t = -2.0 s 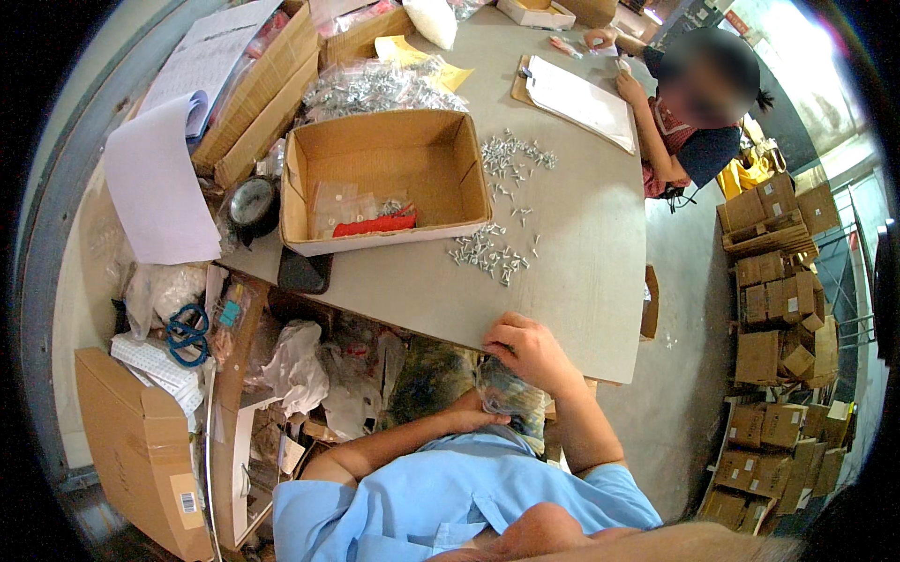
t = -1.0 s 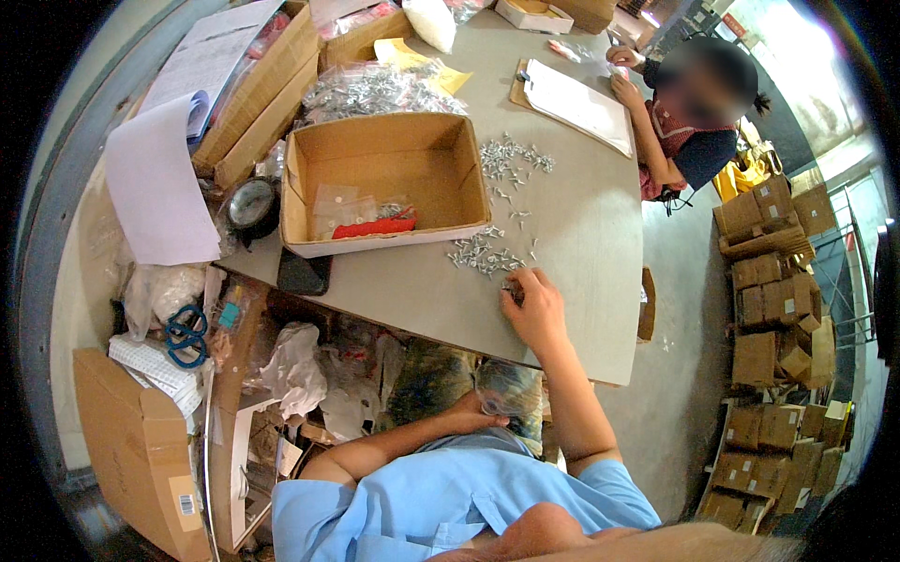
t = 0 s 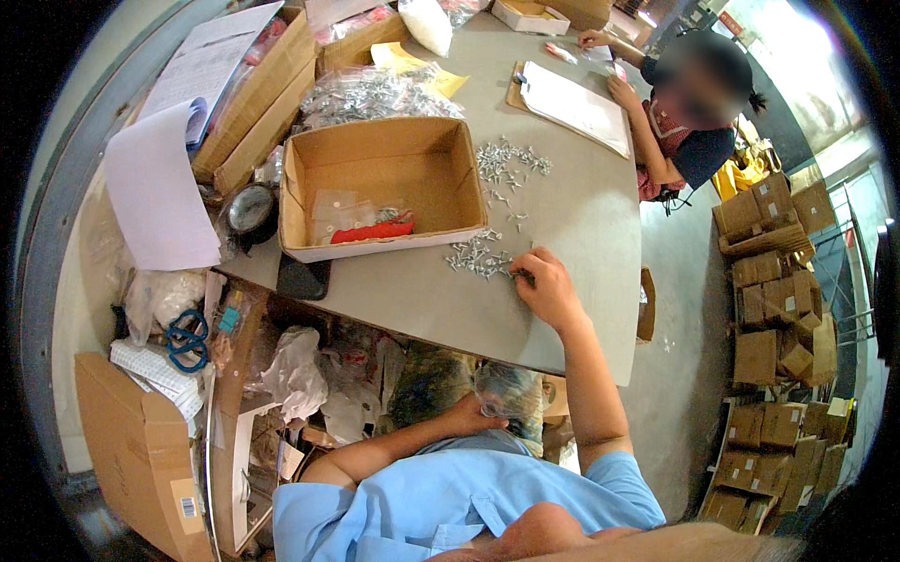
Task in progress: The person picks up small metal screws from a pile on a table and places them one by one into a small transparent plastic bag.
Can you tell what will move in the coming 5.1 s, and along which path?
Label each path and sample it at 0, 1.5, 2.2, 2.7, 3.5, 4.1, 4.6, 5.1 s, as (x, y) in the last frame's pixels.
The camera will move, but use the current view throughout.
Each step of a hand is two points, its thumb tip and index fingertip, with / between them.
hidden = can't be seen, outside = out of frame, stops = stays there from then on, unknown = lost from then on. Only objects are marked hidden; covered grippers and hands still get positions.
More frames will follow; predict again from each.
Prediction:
small transparent plastic bag: (495, 391) (492, 393) (459, 397) (470, 393) (369, 115) hidden hidden hidden
small transparent plastic bag: hidden hidden hidden hidden hidden (347, 205) (353, 216) (426, 387)
bunch of small metal screws: (478, 257) (478, 257) (478, 257) (478, 257) (478, 257) (478, 257) (481, 276) (497, 292)
left hand: (508, 426)/(500, 414) (503, 426)/(497, 415) (454, 424)/(461, 398) (465, 388)/(458, 381) (359, 123)/(352, 127) (354, 196)/(352, 186) (351, 201)/(345, 196) (429, 391)/(430, 385)
right hand: (524, 278)/(518, 266) (512, 367)/(511, 359) (480, 405)/(477, 396) (481, 395)/(483, 386) (520, 371)/(525, 363) (518, 238)/(518, 212) (492, 311)/(487, 276) (548, 334)/(550, 308)

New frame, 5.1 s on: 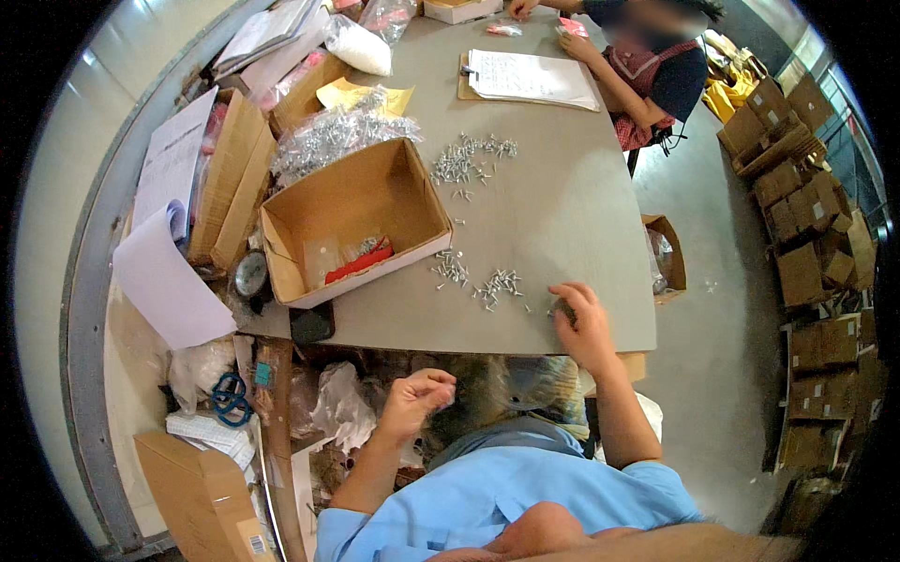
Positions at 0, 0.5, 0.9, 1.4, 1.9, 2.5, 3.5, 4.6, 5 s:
small transparent plastic bag: (447, 393) (513, 385) (521, 391) stops
bunch of small metal screws: (496, 287) (526, 321) (540, 323) (552, 327) (529, 325) (519, 311) (495, 291) (518, 358) hidden
left hand: (450, 397)/(451, 391) (529, 416)/(527, 401) (534, 418)/(534, 399) (535, 411)/(527, 402) stops
right hand: (558, 315)/(553, 289) (524, 335)/(517, 304) (551, 335)/(546, 305) (550, 328)/(551, 315) (524, 334)/(526, 313) (511, 317)/(510, 303) (488, 295)/(488, 284) (518, 349)/(515, 342) (484, 312)/(485, 298)

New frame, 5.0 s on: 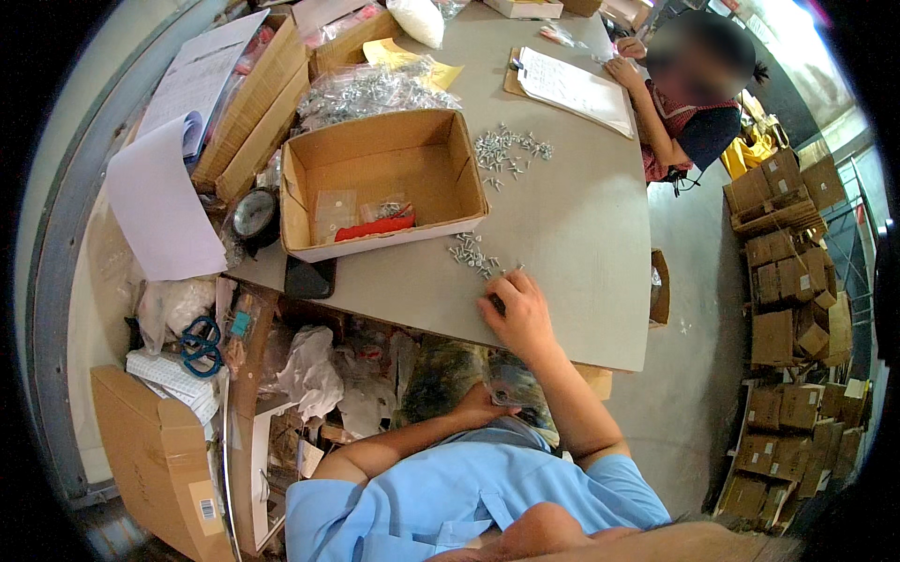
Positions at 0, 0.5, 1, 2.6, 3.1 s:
small transparent plastic bag: (503, 389) (501, 384) (472, 383) (325, 203) (328, 103)
left hand: (518, 412)/(508, 397) (518, 402)/(507, 391) (476, 414)/(476, 389) (321, 194)/(325, 184) (330, 118)/(324, 111)
right hand: (489, 304)/(493, 291) (510, 360)/(514, 355) (489, 391)/(486, 381) (521, 341)/(528, 336) (523, 340)/(529, 335)

